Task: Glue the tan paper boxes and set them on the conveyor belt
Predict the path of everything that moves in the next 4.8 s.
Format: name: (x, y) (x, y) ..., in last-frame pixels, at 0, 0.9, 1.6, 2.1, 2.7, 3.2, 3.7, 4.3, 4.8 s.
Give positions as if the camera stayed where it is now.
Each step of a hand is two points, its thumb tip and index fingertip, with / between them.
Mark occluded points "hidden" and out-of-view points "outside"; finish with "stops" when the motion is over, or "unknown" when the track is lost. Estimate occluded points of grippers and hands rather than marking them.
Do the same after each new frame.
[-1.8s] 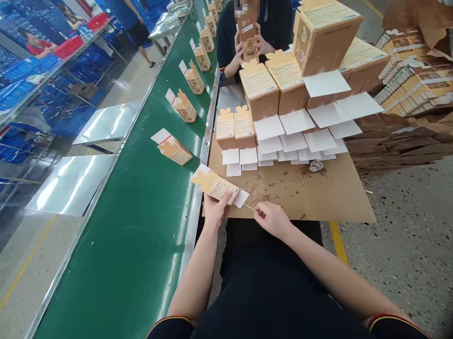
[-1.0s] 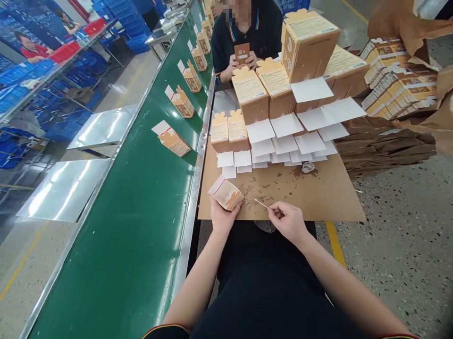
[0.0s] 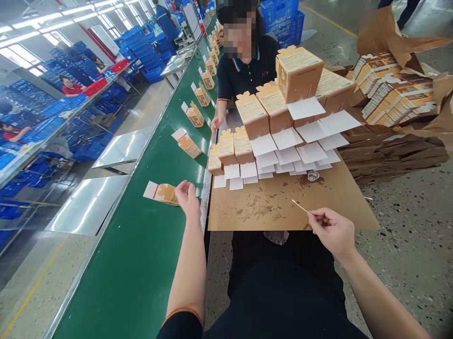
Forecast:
thin wooden glue stick: (302, 208) (318, 178) (262, 223) (274, 212) (280, 215) (293, 209) (300, 209) (306, 205) (293, 213)
tan paper box: (214, 160) (207, 201) (231, 200) (239, 204) (197, 203) (189, 136) stops
tan paper box: hidden hidden hidden hidden hidden hidden (217, 161) (215, 157) (219, 197)
left hand: (192, 184)/(186, 183) (209, 205)/(205, 192) (239, 207)/(227, 197) (250, 214)/(229, 204) (211, 204)/(188, 206) (182, 209)/(160, 215) (215, 155)/(207, 156) (217, 159)/(208, 156) (218, 204)/(214, 192)
right hand: (306, 211)/(308, 219) (314, 176)/(324, 184) (267, 228)/(270, 235) (280, 217)/(280, 223) (287, 221)/(286, 227) (298, 213)/(299, 220) (306, 214)/(306, 221) (311, 208)/(311, 216) (300, 221)/(299, 226)

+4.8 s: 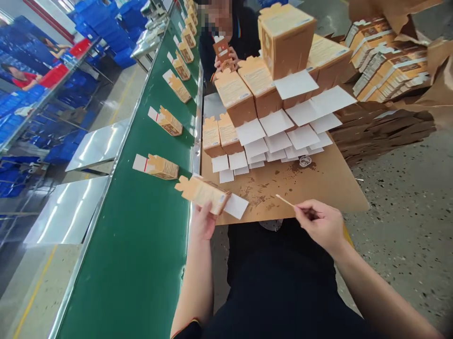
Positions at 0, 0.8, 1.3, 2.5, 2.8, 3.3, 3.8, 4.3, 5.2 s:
thin wooden glue stick: (286, 202) (261, 207) (279, 206) (304, 186) (319, 175) (310, 164) (304, 184) (252, 208) (274, 202)
tan paper box: (205, 195) (224, 196) (236, 202) (148, 193) stops
tan paper box: hidden hidden (213, 121) (213, 121) (214, 125) (212, 124) (164, 177) (208, 196) (228, 201)
left hand: (208, 199)/(204, 187) (237, 202)/(217, 195) (250, 209)/(233, 200) (187, 123)/(193, 131) (199, 125)/(207, 135) (212, 128)/(210, 142) (191, 187)/(184, 169) (225, 201)/(212, 193) (242, 208)/(222, 198)
right hand: (292, 208)/(292, 213) (268, 210)/(269, 217) (284, 210)/(285, 216) (309, 190)/(311, 196) (324, 182)/(324, 186) (306, 163)/(316, 171) (308, 188)/(310, 193) (259, 212)/(261, 219) (279, 207)/(280, 213)

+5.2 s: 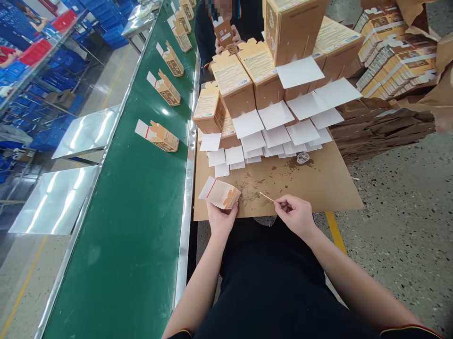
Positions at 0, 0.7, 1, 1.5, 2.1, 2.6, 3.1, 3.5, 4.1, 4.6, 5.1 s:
thin wooden glue stick: (269, 198) (275, 192) (295, 193) (301, 196) (309, 170) (309, 160) (250, 212) (260, 201) (271, 203) (274, 196) (288, 189)
tan paper box: (222, 195) (143, 202) (156, 129) stops
tan paper box: hidden hidden hidden (201, 89) (164, 88) (216, 189) (217, 188) (220, 190) (229, 198) (145, 208) (150, 143)
left hand: (237, 202)/(217, 191) (171, 203)/(145, 203) (175, 200)/(154, 197) (156, 104)/(161, 111) (164, 92)/(167, 90) (226, 196)/(217, 184) (228, 194)/(216, 186) (234, 199)/(216, 189) (240, 205)/(221, 199) (170, 204)/(140, 210) (142, 127)/(144, 130)
right hand: (274, 202)/(275, 208) (280, 196)/(282, 203) (300, 197)/(300, 203) (307, 201)/(306, 206) (312, 176)/(313, 181) (306, 158)/(316, 166) (257, 214)/(258, 222) (266, 206)/(265, 212) (278, 207)/(277, 214) (281, 200)/(281, 208) (295, 194)/(294, 200)

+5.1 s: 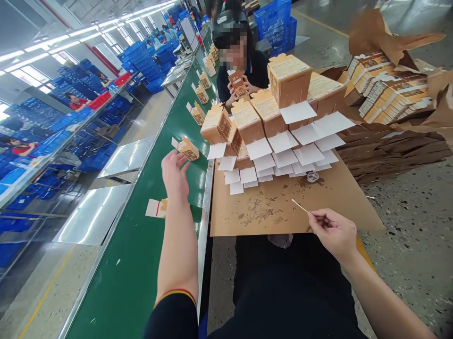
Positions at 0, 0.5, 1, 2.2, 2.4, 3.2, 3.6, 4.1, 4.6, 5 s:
thin wooden glue stick: (301, 207) (321, 193) (319, 180) (281, 217) (281, 220) (303, 209) (304, 205) (321, 180) (310, 186) (262, 229)
tan paper box: (216, 124) (206, 123) (226, 207) (244, 213) (247, 213) (191, 155) stops
tan paper box: hidden hidden hidden (215, 127) (215, 127) (215, 127) (214, 127) (189, 150) (223, 208) (232, 205)
left hand: (176, 153)/(176, 155) (193, 127)/(196, 127) (234, 216)/(226, 203) (254, 226)/(235, 214) (255, 226)/(239, 214) (175, 218)/(153, 224) (194, 118)/(202, 128) (183, 155)/(187, 151) (233, 217)/(223, 204) (241, 215)/(230, 205)
right hand: (308, 212)/(308, 219) (327, 200)/(327, 205) (318, 180)/(327, 187) (286, 222)/(288, 229) (286, 224)/(288, 231) (307, 212)/(309, 219) (310, 210)/(310, 217) (322, 181)/(329, 188) (311, 195)/(312, 199) (268, 233)/(270, 240)

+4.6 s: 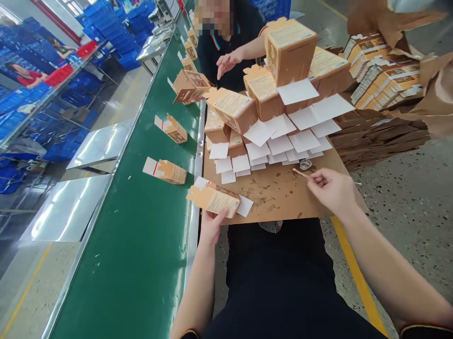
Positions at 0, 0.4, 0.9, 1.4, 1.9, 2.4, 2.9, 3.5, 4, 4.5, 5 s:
thin wooden glue stick: (302, 174) (254, 218) (268, 205) (275, 205) (284, 197) (297, 195) (305, 183) (309, 167) (299, 186) (251, 211) (264, 198)
tan paper box: (214, 199) (224, 195) (238, 203) (206, 201) (183, 119) stops
tan paper box: (217, 126) (217, 126) (217, 126) (217, 126) (217, 126) (217, 126) (211, 144) (212, 141) (204, 173) (215, 192) (227, 196)
left hand: (225, 207)/(214, 194) (234, 205)/(221, 195) (246, 213)/(225, 204) (215, 207)/(193, 206) (164, 211)/(140, 221) (201, 116)/(200, 125) (207, 138)/(206, 146) (211, 145)/(212, 150) (210, 184)/(207, 175) (225, 200)/(216, 194) (240, 208)/(219, 199)
right hand: (302, 182)/(304, 187) (260, 220)/(262, 228) (274, 209)/(274, 215) (281, 209)/(282, 216) (289, 201)/(290, 207) (303, 199)/(303, 206) (311, 187)/(311, 193) (309, 169)/(315, 174) (302, 192)/(302, 196) (259, 215)/(260, 222) (269, 202)/(269, 207)

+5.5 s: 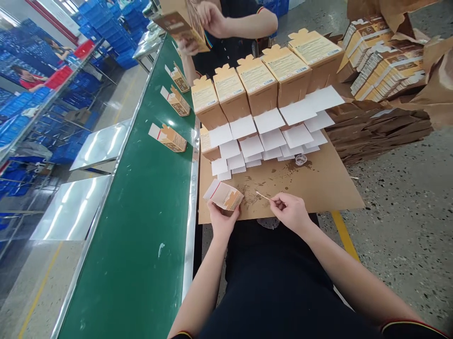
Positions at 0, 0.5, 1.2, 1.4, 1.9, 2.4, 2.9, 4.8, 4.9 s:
thin wooden glue stick: (264, 197) (272, 189) (296, 187) (309, 175) (307, 162) (261, 208) (263, 203) (299, 182) (311, 168)
tan paper box: (226, 196) (154, 204) (145, 183) stops
tan paper box: hidden (193, 127) (200, 128) (196, 127) (203, 190) (224, 193) (226, 195) (153, 188) (153, 188)
left hand: (240, 206)/(219, 199) (176, 205)/(150, 210) (197, 121)/(199, 129) (196, 126)/(197, 129) (211, 199)/(205, 183) (236, 199)/(222, 191) (242, 202)/(223, 193) unknown
right hand: (270, 201)/(271, 208) (277, 194)/(280, 200) (301, 192)/(302, 197) (313, 180)/(314, 185) (302, 162)/(311, 168) (269, 210)/(270, 216) (271, 209)/(272, 216) (303, 186)/(304, 191) (309, 174)/(313, 181)

